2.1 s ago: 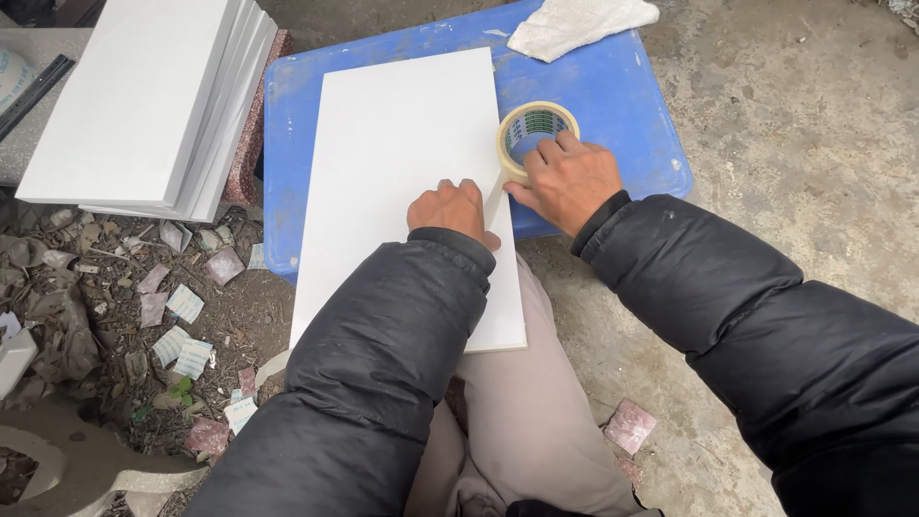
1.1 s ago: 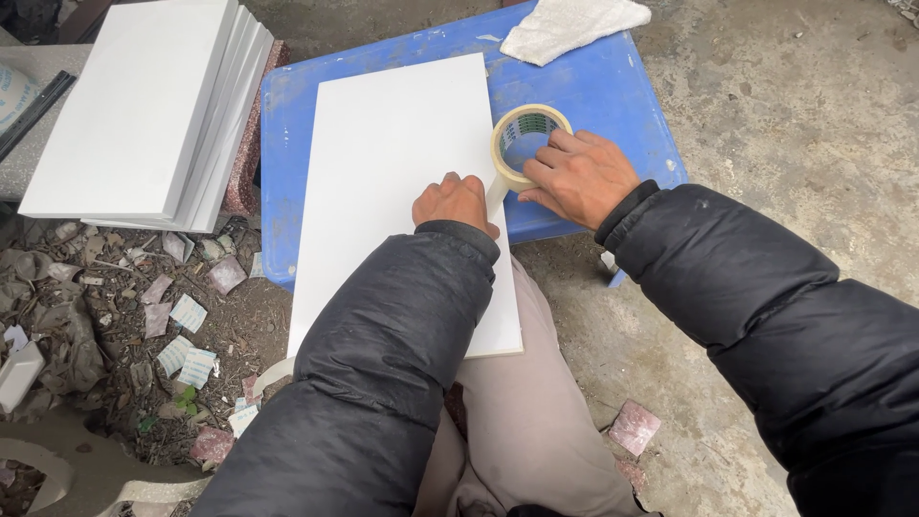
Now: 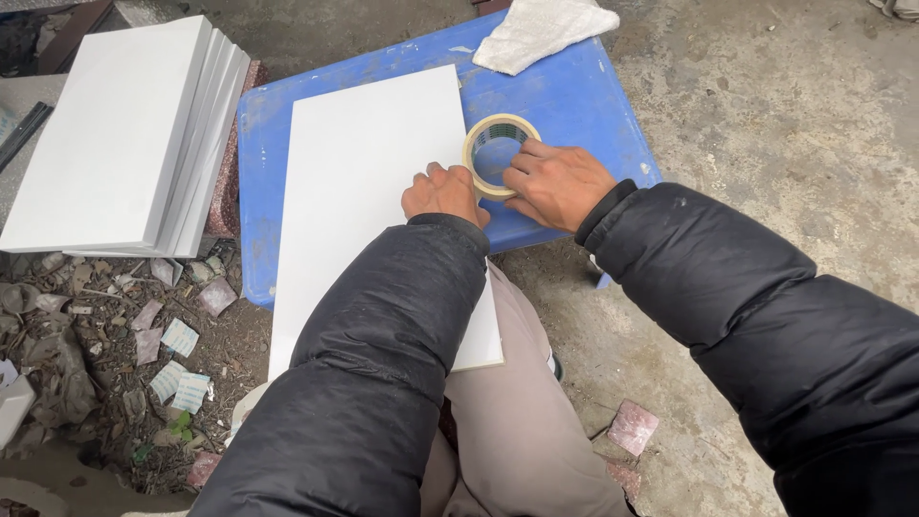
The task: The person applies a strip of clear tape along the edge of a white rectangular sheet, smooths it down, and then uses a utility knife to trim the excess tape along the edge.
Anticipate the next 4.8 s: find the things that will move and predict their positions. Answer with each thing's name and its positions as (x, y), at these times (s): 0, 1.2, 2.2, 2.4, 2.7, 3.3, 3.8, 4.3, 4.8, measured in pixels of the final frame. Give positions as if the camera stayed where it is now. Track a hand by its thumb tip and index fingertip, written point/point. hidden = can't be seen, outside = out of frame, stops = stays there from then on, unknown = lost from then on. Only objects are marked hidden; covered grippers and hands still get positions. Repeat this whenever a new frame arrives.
roll of tape: (501, 155) (500, 153) (491, 121) (487, 120) (489, 121) (490, 124) (512, 151) (561, 105) (570, 109)
left hand: (467, 211)/(454, 193) (473, 201)/(458, 187) (461, 191)/(455, 174) (466, 185)/(457, 172) (469, 183)/(455, 171) (469, 182)/(454, 170) (465, 173)/(463, 162) (454, 174)/(450, 161) (453, 166)/(454, 154)
right hand: (507, 201)/(516, 182) (488, 200)/(503, 183) (484, 171)/(503, 151) (485, 169)/(499, 152) (485, 168)/(500, 150) (484, 172)/(499, 150) (507, 189)/(522, 156) (555, 152)/(564, 133) (518, 141)/(522, 134)

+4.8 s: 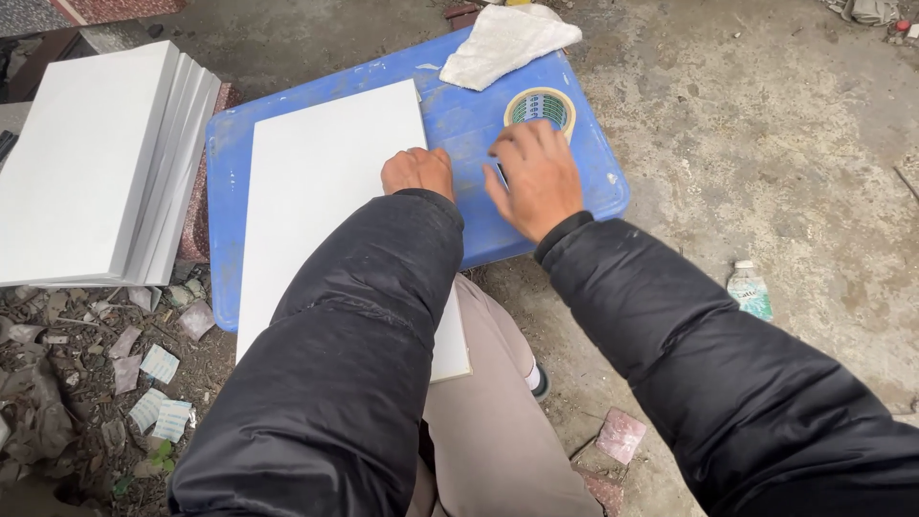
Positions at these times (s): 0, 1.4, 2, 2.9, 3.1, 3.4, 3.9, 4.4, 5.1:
white rectangular sheet: (339, 218) (339, 218) (325, 251) (321, 266) (321, 265) (323, 263) (305, 274) (251, 304) (196, 345)
left hand: (429, 186)/(430, 174) (325, 168)/(296, 185) (126, 470)/(106, 471) (272, 449)/(265, 419) (273, 448)/(262, 419) (267, 449)/(260, 419) (276, 443)/(256, 414) (276, 439)/(259, 413) (268, 449)/(233, 433)
right hand: (489, 163)/(493, 155) (454, 220)/(452, 200) (439, 204)/(429, 218) (439, 199)/(444, 188) (439, 213)/(470, 185) (444, 230)/(471, 197) (441, 272)/(475, 221) (414, 318)/(439, 240) (360, 379)/(376, 289)

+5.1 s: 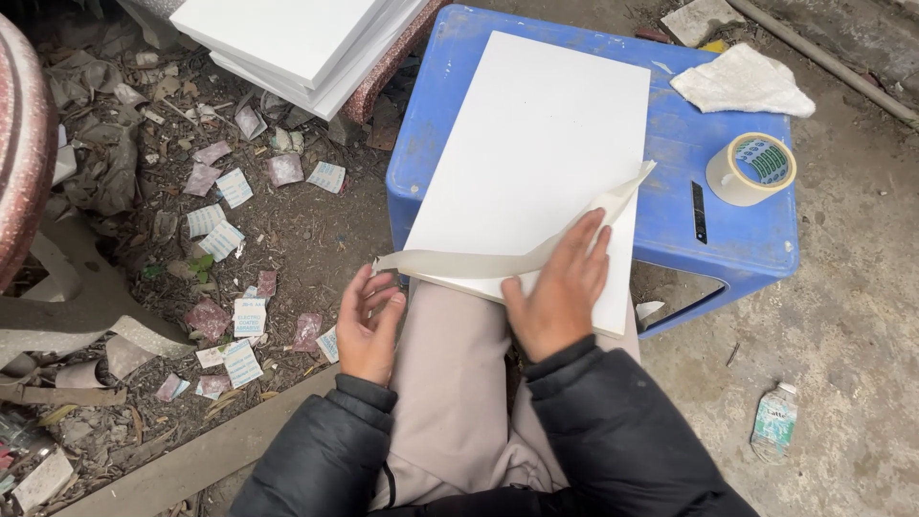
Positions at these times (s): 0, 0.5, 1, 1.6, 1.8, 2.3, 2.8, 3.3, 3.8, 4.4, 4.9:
strip of translucent tape: (520, 263) (480, 268) (536, 250) stops
left hand: (401, 300)/(368, 271) (574, 247)/(596, 205) (504, 265)/(540, 208) (440, 272)/(473, 214) (431, 272)/(463, 214) (483, 295)/(476, 223) (431, 282)/(425, 230) (511, 285)/(506, 231) (467, 275)/(490, 226) (423, 271)/(473, 230) (394, 266)/(466, 229)
right hand: (518, 285)/(592, 217) (591, 268)/(621, 272) (592, 268)/(622, 269) stops

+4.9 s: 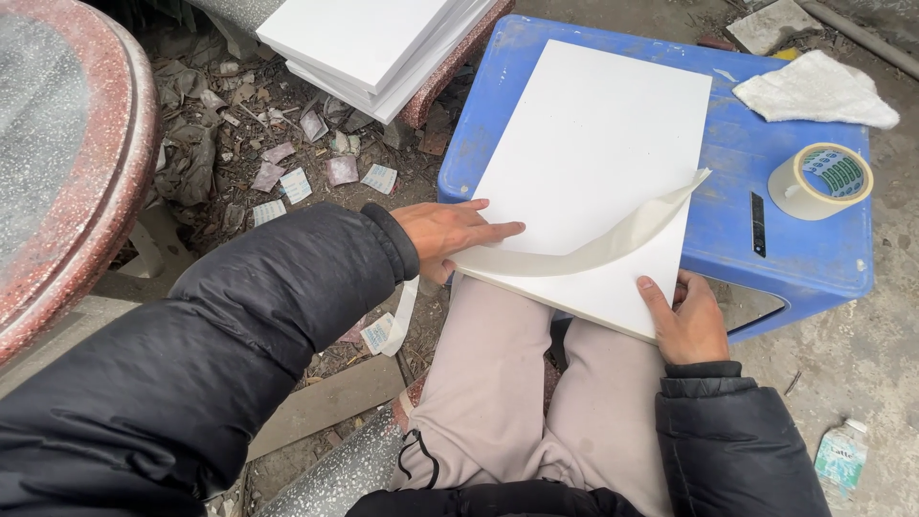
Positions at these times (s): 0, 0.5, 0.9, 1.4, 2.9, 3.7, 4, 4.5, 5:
left hand: (440, 262)/(512, 229) (430, 254)/(526, 233) (446, 290)/(433, 201) (462, 260)/(452, 249) (479, 287)/(456, 238) (459, 265)/(453, 248) (477, 281)/(457, 251) (469, 267)/(455, 252) (450, 259)/(450, 253)

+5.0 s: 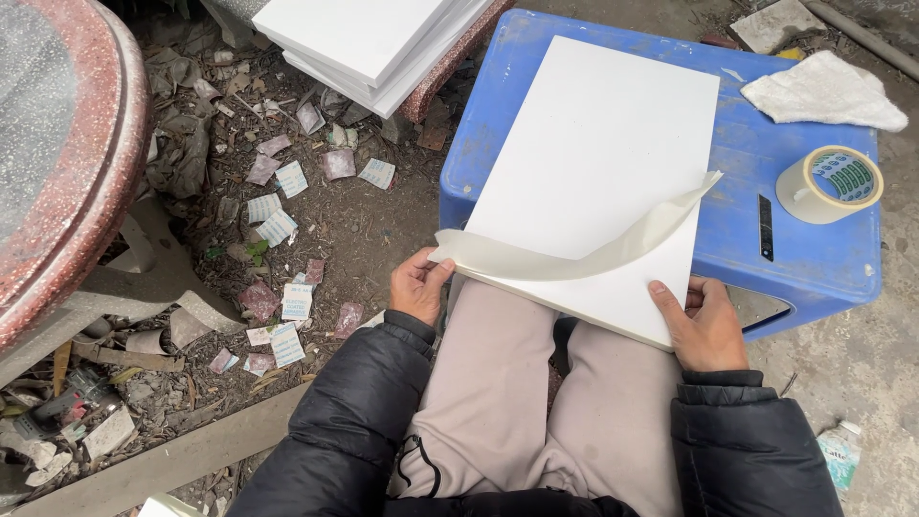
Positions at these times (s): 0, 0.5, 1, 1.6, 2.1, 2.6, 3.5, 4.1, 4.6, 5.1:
white rectangular sheet: (602, 178) (600, 178) (600, 179) (598, 177) (596, 175) (599, 176) (576, 159) (580, 160) stops
black utility knife blade: (765, 228) (765, 228) (765, 228) (765, 228) (765, 228) (765, 228) (765, 228) (765, 228) (761, 236) (740, 222)
strip of translucent tape: (586, 266) (585, 265) (584, 267) (584, 267) (581, 266) (583, 268) (526, 236) (584, 235) (645, 204) (417, 224)
left hand: (451, 261)/(451, 254) (475, 269)/(456, 253) (438, 257)/(443, 241) (448, 251)/(449, 252) (447, 249)/(450, 246) (446, 249)/(452, 242) (439, 234)/(395, 157) (572, 264)/(567, 205) (652, 218)/(631, 184) (650, 189)/(650, 173)
right hand: (656, 281)/(684, 286) (654, 282)/(684, 285) (655, 282)/(685, 286) (655, 282)/(684, 288) (654, 281)/(683, 286) (655, 284)/(685, 289) (615, 250)/(621, 265) (643, 275)/(643, 283) (752, 262)/(767, 261) (735, 253)/(750, 244)

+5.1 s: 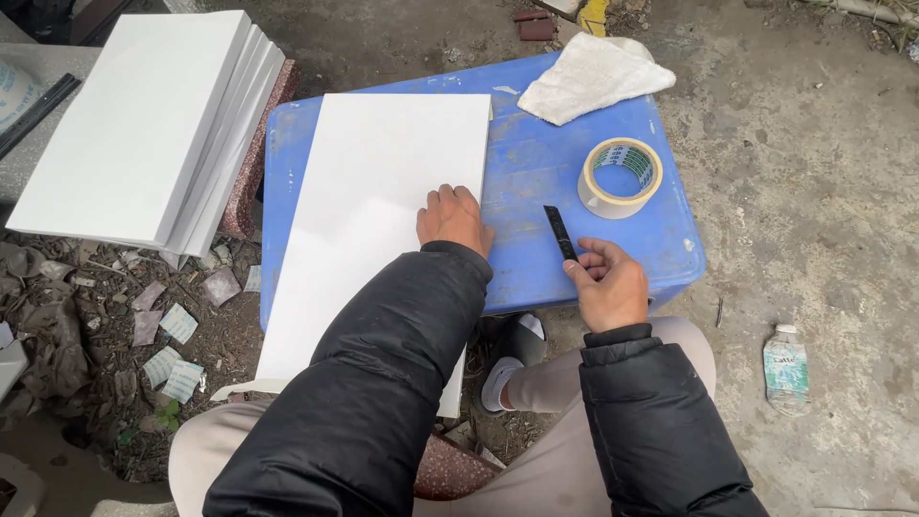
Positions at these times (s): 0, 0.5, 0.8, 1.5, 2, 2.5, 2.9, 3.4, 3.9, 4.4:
black utility knife blade: (560, 236) (526, 219) (496, 213) (473, 209) (469, 207) (483, 227) (470, 203) (475, 224) (472, 213) (475, 229)
left hand: (476, 229)/(466, 217) (489, 244)/(465, 223) (472, 236)/(465, 233) stops
right hand: (572, 264)/(584, 247) (529, 251)/(534, 239) (507, 234)/(510, 223) (492, 223)/(491, 216) (492, 227)/(485, 215) (500, 248)/(497, 238) (492, 224)/(488, 213) (495, 244)/(491, 233) (495, 236)/(489, 225) (493, 250)/(490, 241)

